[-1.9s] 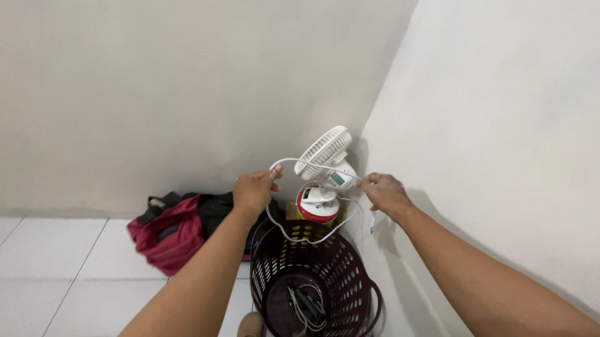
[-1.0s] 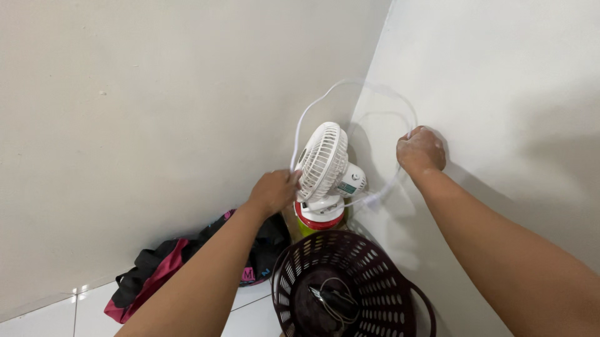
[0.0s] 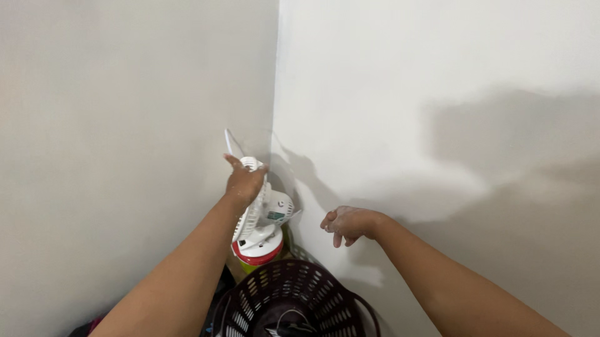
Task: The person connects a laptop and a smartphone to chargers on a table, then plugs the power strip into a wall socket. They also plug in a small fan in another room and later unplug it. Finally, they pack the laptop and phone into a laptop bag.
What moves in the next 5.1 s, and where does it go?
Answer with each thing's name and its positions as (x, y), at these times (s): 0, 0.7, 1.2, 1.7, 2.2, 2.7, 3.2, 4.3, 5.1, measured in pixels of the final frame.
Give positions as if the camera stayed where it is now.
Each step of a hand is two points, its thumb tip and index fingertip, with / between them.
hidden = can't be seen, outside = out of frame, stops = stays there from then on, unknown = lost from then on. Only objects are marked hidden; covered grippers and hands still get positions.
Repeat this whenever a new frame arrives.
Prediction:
white fan power cord: (232, 148) (211, 236) (211, 236) (211, 236) (211, 236) hidden hidden hidden hidden
left hand: (267, 167)/(223, 156) outside/(293, 312) outside outside outside outside outside outside outside/(589, 80)
right hand: (328, 227)/(325, 230) outside outside outside outside outside outside outside outside

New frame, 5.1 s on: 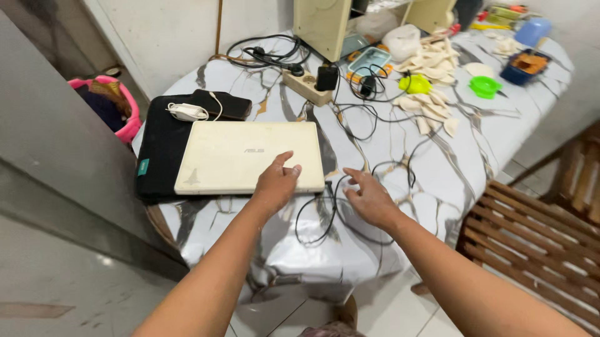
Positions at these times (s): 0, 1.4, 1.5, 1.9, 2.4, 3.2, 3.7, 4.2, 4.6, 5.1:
black laptop charger with cable: (326, 78) (330, 75) (329, 75) (330, 73) (330, 73) (328, 73) (327, 72) (328, 71) (328, 70) (332, 45)
left hand: (299, 170)/(291, 155) (321, 92)/(311, 83) (324, 92)/(313, 84) (327, 92)/(312, 92) stops
right hand: (347, 190)/(347, 170) (330, 90)/(330, 81) (329, 88)/(330, 81) (327, 84)/(330, 78) (329, 84)/(334, 77) (329, 85)/(329, 74) (325, 82)/(325, 71) (326, 82)/(325, 71) (328, 81)/(327, 69) (331, 54)/(335, 41)

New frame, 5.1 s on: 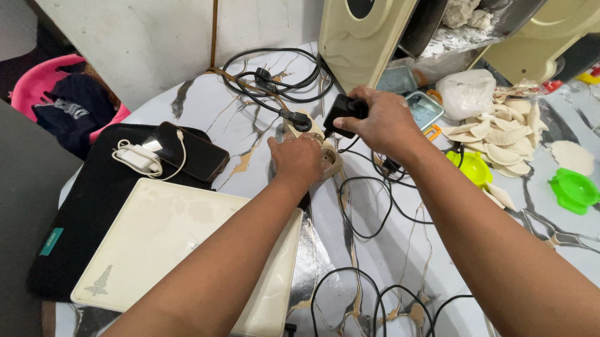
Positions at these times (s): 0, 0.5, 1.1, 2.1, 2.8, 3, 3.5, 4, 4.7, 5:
black laptop charger with cable: (345, 114) (376, 186) (358, 232) (329, 270) (330, 272) (331, 271) (332, 257) (332, 265) (440, 210) (415, 214)
left hand: (325, 168)/(310, 154) (325, 166)/(310, 156) (229, 232)/(232, 212) (227, 280)/(221, 253) (234, 298)/(221, 257) (234, 297)/(223, 257) (248, 291)/(236, 261) (266, 292)/(280, 283) (395, 237)/(414, 220) (311, 226)/(314, 221)
right hand: (341, 127)/(353, 102) (379, 180)/(385, 180) (363, 224)/(368, 232) (319, 321)/(329, 285) outside outside (341, 295)/(340, 291) (336, 274)/(353, 230) (474, 205)/(437, 192) (442, 211)/(436, 226)

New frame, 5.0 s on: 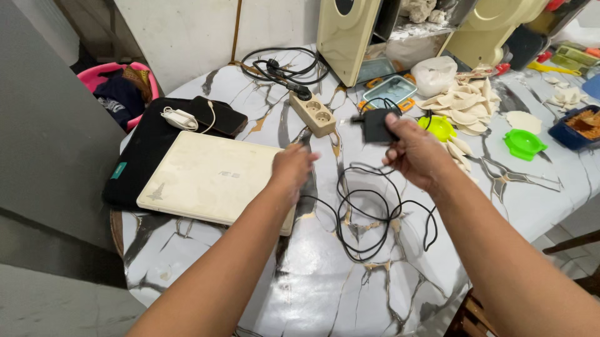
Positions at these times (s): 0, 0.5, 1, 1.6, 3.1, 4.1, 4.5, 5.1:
black laptop charger with cable: (379, 125) (300, 173) (278, 148) (281, 153) (274, 150) (274, 182) (260, 159) (277, 149)
left hand: (310, 146)/(312, 151) (311, 166)/(309, 167) (263, 134)/(274, 146) (268, 130)/(280, 144) (269, 132)/(278, 145) (280, 177)/(277, 179) (263, 150)/(261, 156) (265, 131)/(276, 147)
right hand: (392, 113)/(392, 129) (297, 153)/(305, 168) (292, 148)/(294, 161) (296, 140)/(290, 145) (289, 179)/(291, 181) (305, 150)/(314, 161) (278, 166)/(279, 182) (285, 186)/(284, 205)

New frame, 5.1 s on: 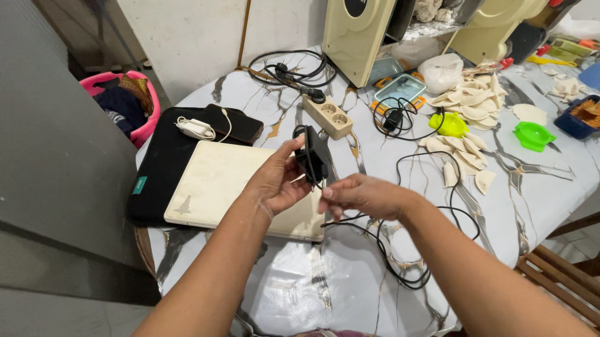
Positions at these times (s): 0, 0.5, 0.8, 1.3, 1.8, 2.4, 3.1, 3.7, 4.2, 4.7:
black laptop charger with cable: (312, 156) (307, 186) (288, 161) (295, 150) (348, 155) (332, 148) (322, 121) (328, 149) (314, 120) (329, 130)
left hand: (299, 138)/(309, 154) (317, 183)/(313, 182) (293, 149)/(287, 159) (282, 136)/(289, 144) (354, 141)/(352, 152) (341, 140)/(333, 148) (315, 105)/(323, 117) (336, 139)/(335, 148) (316, 106)/(312, 122) (319, 108)/(332, 130)
right hand: (325, 193)/(323, 212) (334, 158)/(337, 176) (306, 161)/(310, 181) (312, 187)/(314, 207) (367, 158)/(374, 167) (356, 125)/(357, 143) (322, 157)/(319, 177) (354, 125)/(356, 145) (321, 144)/(317, 162) (330, 167)/(339, 184)

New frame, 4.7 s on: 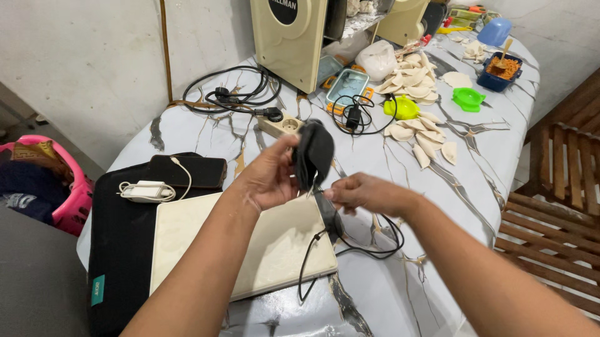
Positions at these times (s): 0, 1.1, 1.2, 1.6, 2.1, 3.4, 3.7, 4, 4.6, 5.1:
black laptop charger with cable: (313, 155) (302, 147) (305, 151) (316, 188) (294, 145) (326, 156) (324, 143) (364, 166) (384, 183) (375, 192)
left hand: (298, 137)/(315, 155) (285, 131)/(298, 144) (290, 133)/(306, 150) (324, 173)/(319, 188) (281, 132)/(291, 142) (315, 142)/(316, 158) (308, 131)/(324, 145) (357, 146)/(364, 164) (390, 198)/(372, 176) (362, 178)/(352, 157)
right hand: (326, 195)/(340, 209) (321, 183)/(321, 206) (324, 191)/(329, 209) (346, 149)/(355, 162) (324, 176)/(322, 196) (353, 161)/(348, 176) (360, 186)/(357, 203) (383, 180)/(381, 186) (379, 179)/(371, 174) (380, 173)/(377, 169)

